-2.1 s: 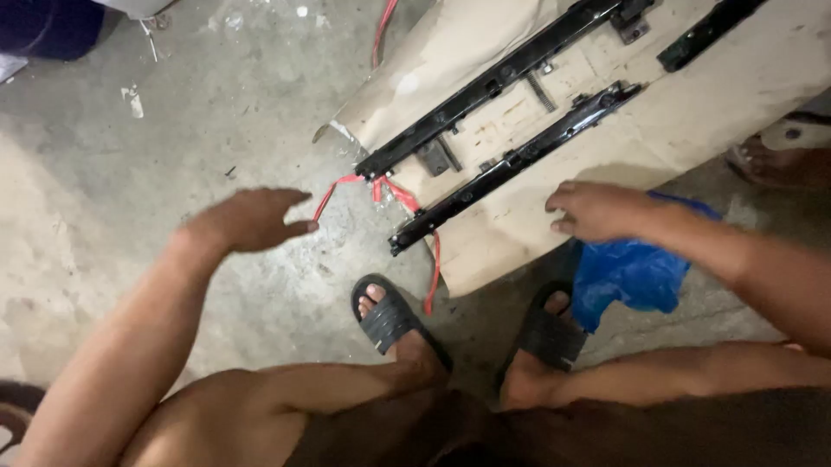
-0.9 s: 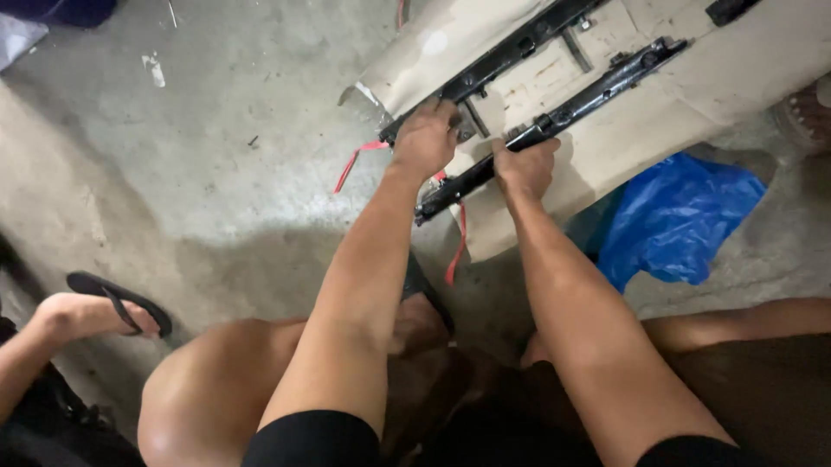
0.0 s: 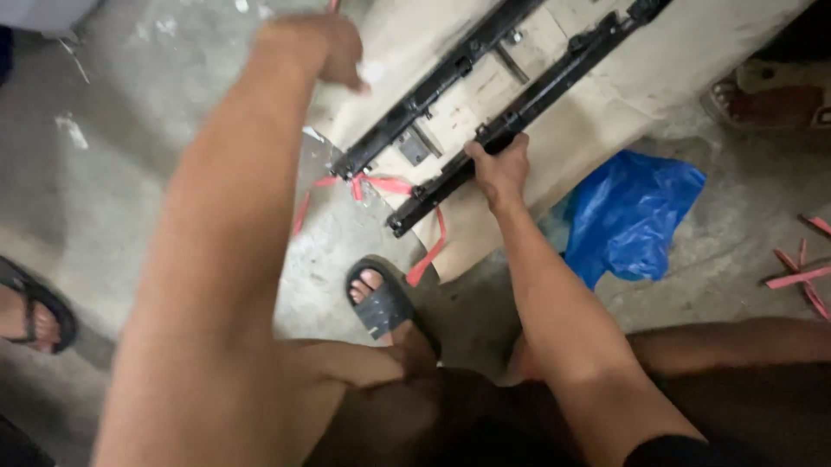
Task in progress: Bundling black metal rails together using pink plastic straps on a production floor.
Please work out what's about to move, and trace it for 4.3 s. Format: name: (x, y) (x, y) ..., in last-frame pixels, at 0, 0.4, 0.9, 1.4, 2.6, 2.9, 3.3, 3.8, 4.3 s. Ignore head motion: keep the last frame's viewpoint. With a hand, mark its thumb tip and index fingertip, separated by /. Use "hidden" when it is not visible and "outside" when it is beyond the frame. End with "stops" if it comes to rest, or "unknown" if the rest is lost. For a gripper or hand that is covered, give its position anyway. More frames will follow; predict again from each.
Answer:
black metal rail with brackets: (448, 71) (475, 69) (500, 49) (504, 52) (511, 55) (509, 53) (516, 59) (462, 82) (473, 75)
black metal rail with studs: (504, 130) (507, 140) (520, 122) (511, 114) (498, 106) (499, 110) (505, 116) (467, 121) (450, 114)
left hand: (364, 95)/(342, 69) (469, 84)/(462, 35) (507, 108)/(528, 87) (510, 101)/(511, 95) (514, 102)/(513, 103) (514, 83)/(519, 44) (507, 68)/(522, 30) (416, 170)/(421, 167) (423, 166)/(430, 164)
right hand: (469, 144)/(505, 135) (470, 164)/(509, 160) (492, 147)/(566, 123) (485, 152)/(549, 123) (480, 148)/(543, 115) (474, 146)/(540, 119) (476, 147)/(542, 110) (442, 185)/(470, 174) (429, 188)/(450, 187)

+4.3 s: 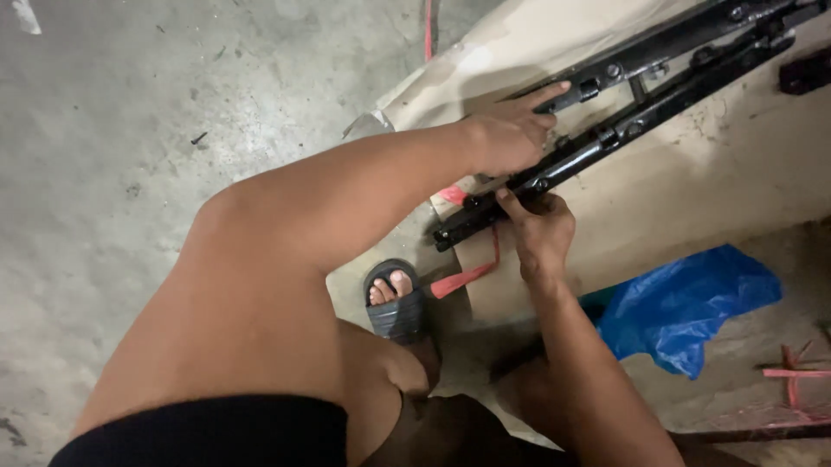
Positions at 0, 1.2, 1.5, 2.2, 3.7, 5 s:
black metal rail with brackets: (587, 80) (603, 74) (599, 74) (578, 103) (575, 103) (622, 93)
black metal rail with studs: (608, 137) (614, 137) (613, 133) (596, 154) (593, 159) (602, 156)
left hand: (503, 165)/(510, 165) (520, 160)/(524, 163) (515, 155)/(529, 151) (475, 232)/(462, 130) (459, 224)/(455, 130) (562, 191)/(574, 86)
right hand: (505, 193)/(523, 196) (514, 192)/(526, 190) (515, 198)/(523, 185) (543, 199)/(551, 167) (612, 172)/(658, 132) (664, 155)/(665, 137)

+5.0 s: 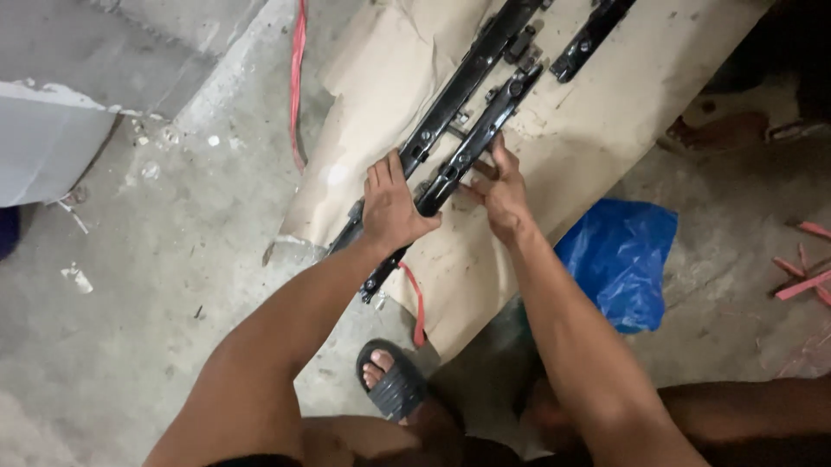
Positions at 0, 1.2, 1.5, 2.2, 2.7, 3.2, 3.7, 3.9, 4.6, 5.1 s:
black metal rail with brackets: (426, 135) (429, 140) (417, 142) (400, 135) (403, 136) (400, 138) (394, 137) stops
black metal rail with studs: (447, 179) (445, 184) (444, 174) (435, 159) (426, 170) stops
pink plastic strap: (405, 270) (405, 270) (405, 270) (405, 270) (405, 270) (338, 267) (330, 270) (332, 266) (348, 252) (340, 250)
left hand: (439, 218)/(392, 150) (434, 215)/(393, 152) (433, 217)/(386, 149) (316, 262)/(319, 230) (307, 256)/(317, 240) (303, 253)/(310, 243) (307, 285)/(312, 253) (312, 256)/(310, 243) (309, 243)/(312, 242) (303, 241)/(311, 234)
right hand: (484, 154)/(486, 139) (473, 166)/(481, 131) (462, 176)/(474, 129) (432, 194)/(459, 143) (342, 234)/(330, 224) (342, 238)/(335, 227) (339, 234)/(333, 228) (339, 235)/(331, 228) (337, 234)/(329, 224) (336, 231)/(328, 222)

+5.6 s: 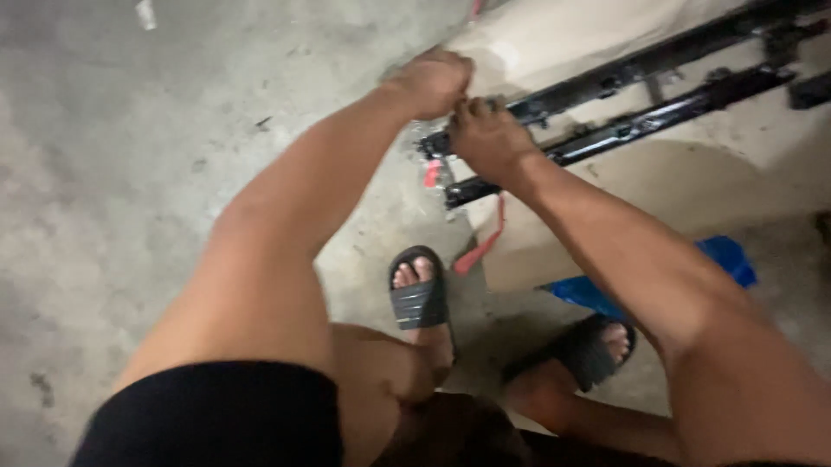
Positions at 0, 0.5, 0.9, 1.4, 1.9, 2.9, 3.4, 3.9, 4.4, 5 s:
black metal rail with brackets: (605, 78) (599, 110) (599, 110) (599, 110) (599, 110) (587, 148) (590, 150) (598, 150) (595, 148) (611, 142)
black metal rail with studs: (614, 132) (614, 132) (614, 132) (614, 132) (614, 132) (625, 193) stops
pink plastic strap: (462, 143) (479, 160) (460, 195) (465, 189) (474, 205) (489, 210) stops
left hand: (461, 105)/(459, 90) (461, 118)/(459, 109) (470, 221)/(439, 133) (434, 103)/(436, 105) (461, 120)/(478, 84) (475, 247)/(462, 149) stops
right hand: (471, 140)/(464, 122) (531, 193)/(544, 188) (507, 229)/(503, 227) (474, 260)/(477, 256) (487, 251)/(497, 240) (493, 243)/(496, 241) (489, 245)/(497, 244) (486, 244)/(496, 244) (485, 244)/(493, 245) (504, 254)/(520, 239)

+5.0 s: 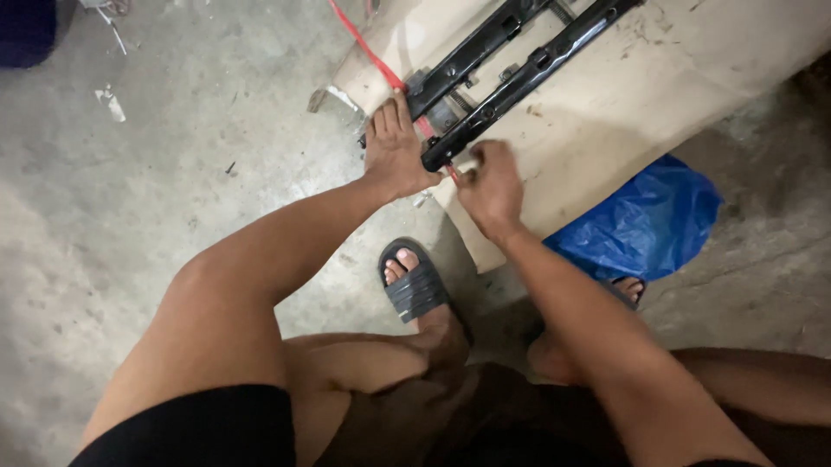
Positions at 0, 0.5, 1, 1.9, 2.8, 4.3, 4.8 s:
pink plastic strap: (425, 127) (439, 34) stops
left hand: (442, 177)/(392, 92) (448, 155)/(378, 91) (430, 154)/(396, 99) (428, 161)/(380, 91) (394, 105)/(371, 67) (446, 113)/(449, 107) (434, 120)/(458, 107)
right hand: (470, 172)/(477, 152) (544, 80)/outside (545, 85)/(495, 4) (491, 125)/(541, 76) (481, 135)/(541, 79) (463, 143)/(544, 81) (460, 147)/(541, 84)

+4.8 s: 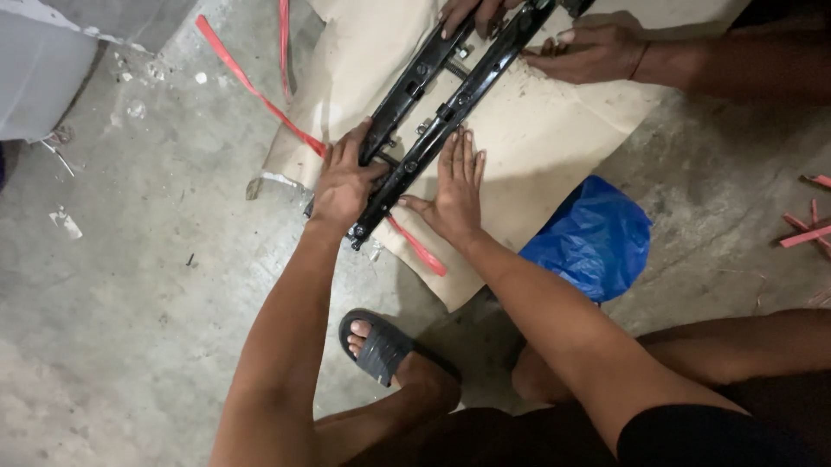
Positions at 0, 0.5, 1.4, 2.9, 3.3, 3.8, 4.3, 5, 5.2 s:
black metal rail with brackets: (412, 84) (414, 85) (415, 78) (435, 76) (430, 82) (424, 85) (404, 89) (418, 59) (427, 62)
black metal rail with studs: (447, 118) (448, 118) (450, 115) (465, 115) (455, 113) (449, 114) (435, 114) (445, 83) (458, 77)
pink plastic strap: (322, 150) (322, 150) (322, 150) (322, 150) (322, 150) (330, 183) (331, 226) (354, 183) (359, 172)
left hand: (369, 186)/(388, 169) (369, 189)/(387, 168) (410, 200)/(336, 147) (410, 219)/(344, 155) (390, 214)/(352, 165) (384, 218)/(344, 168) (378, 222)/(327, 161) (383, 194)/(342, 143) (390, 193)/(352, 142)
right hand: (400, 202)/(455, 133) (401, 202)/(456, 134) (402, 196)/(456, 133) (445, 182)/(471, 124) (449, 181)/(462, 120) (418, 199)/(420, 193) (416, 221)/(424, 221) (365, 152)/(359, 147) (366, 135)/(356, 135)

